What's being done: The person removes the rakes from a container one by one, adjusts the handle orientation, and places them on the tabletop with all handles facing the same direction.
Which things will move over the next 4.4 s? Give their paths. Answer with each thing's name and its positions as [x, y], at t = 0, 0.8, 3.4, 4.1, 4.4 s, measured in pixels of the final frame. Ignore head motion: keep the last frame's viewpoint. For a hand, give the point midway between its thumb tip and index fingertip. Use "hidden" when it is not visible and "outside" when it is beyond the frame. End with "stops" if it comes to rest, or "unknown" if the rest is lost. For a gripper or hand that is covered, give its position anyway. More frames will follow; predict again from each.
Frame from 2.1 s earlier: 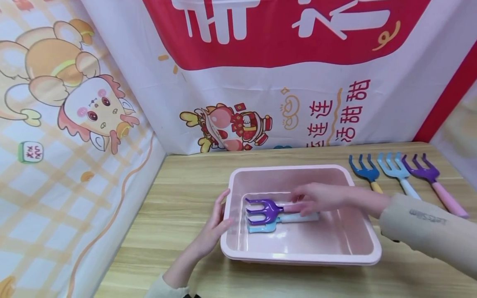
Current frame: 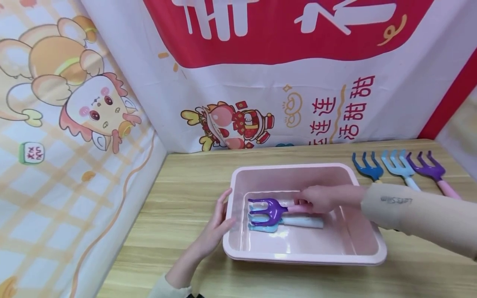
purple rake with pink handle: [287, 209] [305, 171] hidden hidden [419, 258]
right hand: [297, 208] [319, 176] unknown

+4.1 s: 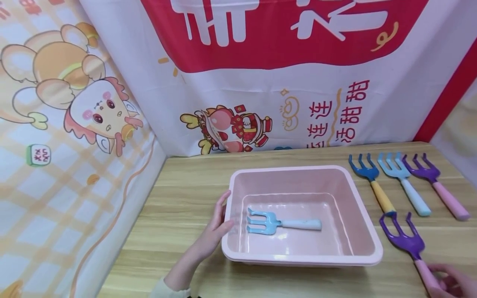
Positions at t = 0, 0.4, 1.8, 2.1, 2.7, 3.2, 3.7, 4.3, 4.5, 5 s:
light blue hand rake: [284, 223] [284, 223] [284, 223] [284, 223] [284, 223] [284, 223] [283, 222] [285, 220] [283, 217] [280, 196]

